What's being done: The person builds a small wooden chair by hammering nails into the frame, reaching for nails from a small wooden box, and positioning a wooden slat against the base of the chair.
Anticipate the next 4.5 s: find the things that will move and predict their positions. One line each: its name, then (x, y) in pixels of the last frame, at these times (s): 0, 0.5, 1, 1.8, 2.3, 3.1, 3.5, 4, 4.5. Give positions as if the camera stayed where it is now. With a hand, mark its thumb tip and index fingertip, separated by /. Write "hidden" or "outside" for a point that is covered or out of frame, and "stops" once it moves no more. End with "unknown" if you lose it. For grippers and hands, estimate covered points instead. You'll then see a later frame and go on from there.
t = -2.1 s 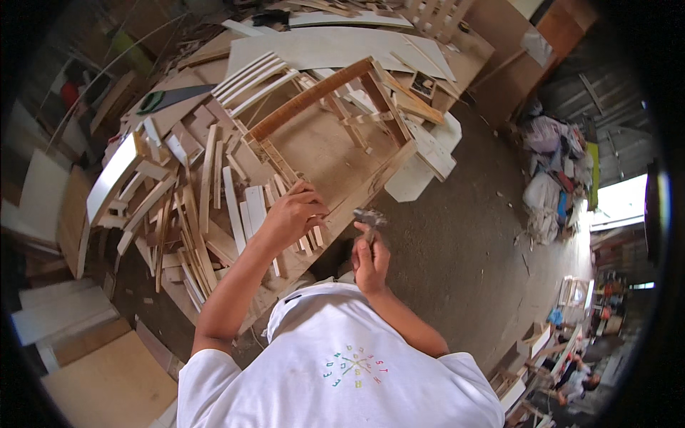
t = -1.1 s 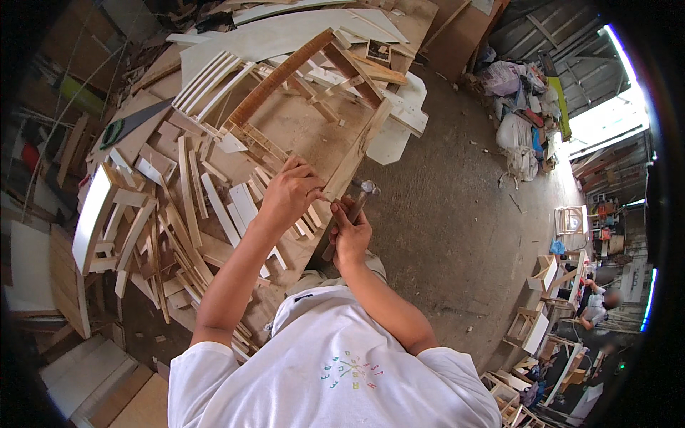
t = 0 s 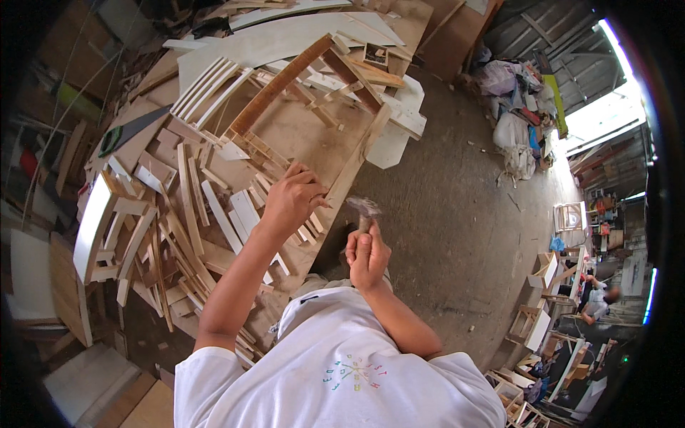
hammer with wooden handle: (365, 217) (367, 214) (366, 207) (341, 212) (349, 212) (358, 213) (357, 209) (363, 213) (358, 210)
left hand: (326, 204)/(324, 190) (324, 204)/(323, 190) (325, 205)/(325, 190) (325, 205)/(324, 188) (323, 206)/(323, 190) (320, 202)/(327, 167) (320, 203)/(325, 169) (319, 203)/(323, 173) (316, 201)/(319, 175)

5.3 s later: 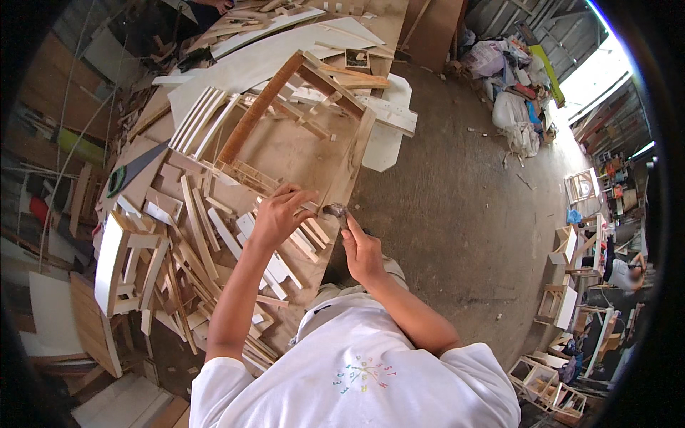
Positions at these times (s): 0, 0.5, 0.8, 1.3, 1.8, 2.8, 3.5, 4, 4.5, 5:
hammer with wooden handle: (341, 218) (338, 222) (383, 195) (430, 156) (430, 106) (368, 57) stops
flat wooden slat: (346, 169) (345, 173) (329, 177) stops
left hand: (315, 218)/(313, 194) (314, 219)/(310, 194) (335, 217)/(328, 193) (412, 164)/(409, 161) (407, 113)/(404, 115) (362, 75)/(358, 74) (359, 78)/(356, 77) (360, 76)/(355, 75) (351, 75)/(349, 76) (361, 76)/(356, 75)
right hand: (344, 233)/(346, 211) (346, 231)/(346, 212) (387, 206)/(378, 198) (428, 164)/(422, 159) (429, 113)/(425, 113) (373, 61)/(371, 62) (370, 56)/(366, 58) stops

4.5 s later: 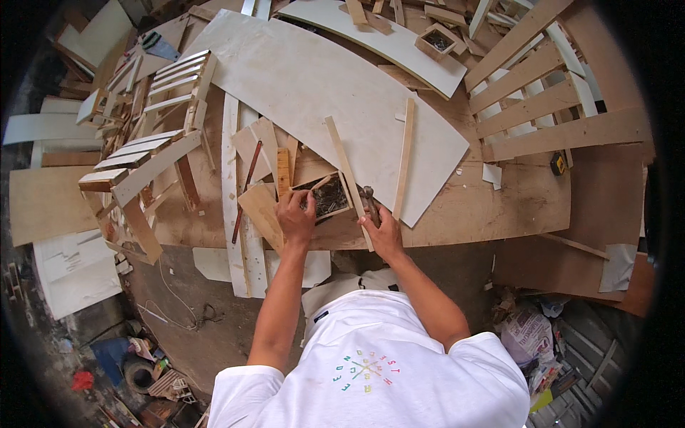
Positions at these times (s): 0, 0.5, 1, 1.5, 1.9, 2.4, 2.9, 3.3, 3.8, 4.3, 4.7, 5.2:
hammer with wooden handle: (370, 205) (364, 202) (366, 193) (359, 196) (327, 226) (220, 284) (193, 277) (199, 269) (192, 249) (187, 243) (185, 246) (186, 268)
small metal nail: hidden hidden hidden (320, 206) (297, 251) (215, 301) (197, 282) (184, 269) (172, 253) (169, 254) (166, 254) (163, 255)
left hand: (312, 197)/(309, 194) (327, 209)/(325, 202) (321, 208)/(319, 204) (314, 206)/(316, 203) (291, 254)/(289, 248) (215, 305)/(212, 300) (161, 271)/(157, 270) (163, 257)/(160, 257) stops
right hand: (363, 218)/(368, 208) (356, 214)/(361, 203) (358, 204)/(362, 199) (347, 210)/(352, 204) (304, 252)/(313, 231) (211, 304)/(216, 286) (185, 286)/(192, 275) (188, 277)/(197, 267) (178, 255)/(188, 245) (176, 250)/(186, 242) (171, 248)/(181, 242) (175, 274)/(186, 262)

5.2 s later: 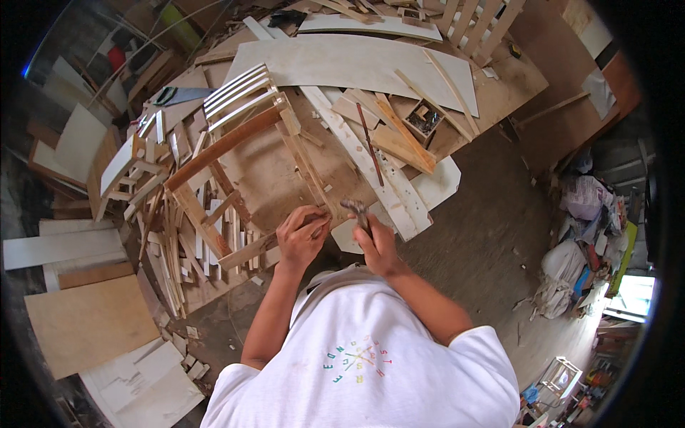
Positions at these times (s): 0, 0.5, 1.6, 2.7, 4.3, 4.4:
hammer with wooden handle: (361, 217) (354, 234) stops
flat wooden slat: (269, 241) (272, 238) (277, 232) stops
left hand: (324, 223)/(325, 219) (328, 220)/(330, 216) (325, 215)/(320, 207) (322, 215)/(318, 203) (310, 219)/(301, 220) (310, 219)/(301, 219)
right hand: (349, 233)/(354, 215) (351, 246)/(355, 220) (349, 247)/(362, 228) (347, 247)/(357, 226) stops

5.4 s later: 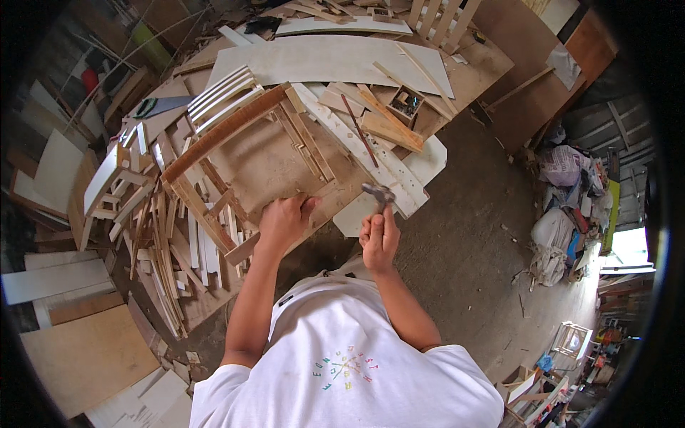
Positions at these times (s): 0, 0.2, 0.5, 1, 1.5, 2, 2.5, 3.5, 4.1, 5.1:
hammer with wooden handle: (380, 202) (381, 195) (365, 197) (375, 194) (364, 214) (368, 210) (375, 199) (355, 207) (349, 202) (359, 216)
left hand: (317, 200)/(305, 207) (318, 202)/(304, 210) (318, 201)/(304, 211) (318, 201)/(304, 211) (316, 203)/(305, 210) (316, 201)/(303, 209) (319, 202)/(306, 211) (316, 201)/(302, 209) (316, 198)/(305, 206) (329, 192)/(328, 200)
right hand: (376, 215)/(373, 196) (376, 207)/(372, 190) (373, 205)/(360, 199) (377, 206)/(372, 190) (360, 226)/(366, 206) (363, 223)/(367, 200) (364, 212)/(363, 194) (357, 218)/(361, 198) (356, 218)/(360, 197) (352, 226)/(349, 226)

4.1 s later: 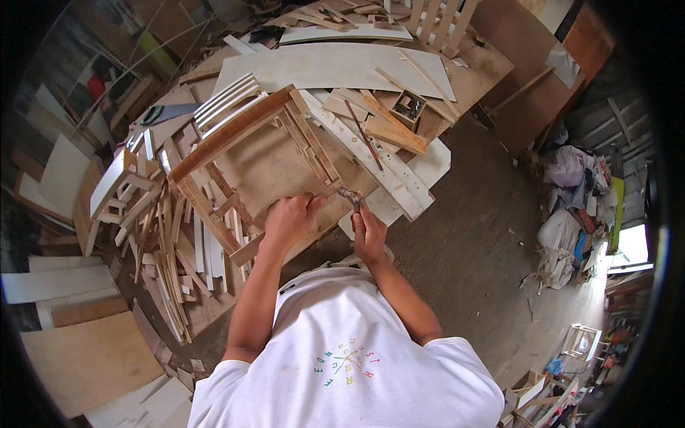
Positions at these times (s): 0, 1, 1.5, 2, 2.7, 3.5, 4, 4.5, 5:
hammer with wooden handle: (354, 203) (364, 217) (357, 205) (357, 207) (365, 207) (374, 212) (357, 202) (358, 202) (372, 209)
flat wooden slat: (286, 223) (293, 221) (298, 214) stops
left hand: (322, 199)/(310, 208) (334, 193)/(333, 201) (335, 183)/(338, 193) (337, 185)/(343, 193) (339, 180)/(346, 187) (336, 178)/(342, 188) stops
right hand: (361, 219)/(365, 198) (358, 226)/(355, 228) (349, 218)/(350, 221) (348, 219)/(352, 218) (353, 217)/(354, 221) (358, 218)/(358, 223) (350, 215)/(353, 227) (348, 216)/(353, 223) (354, 217)/(358, 223)

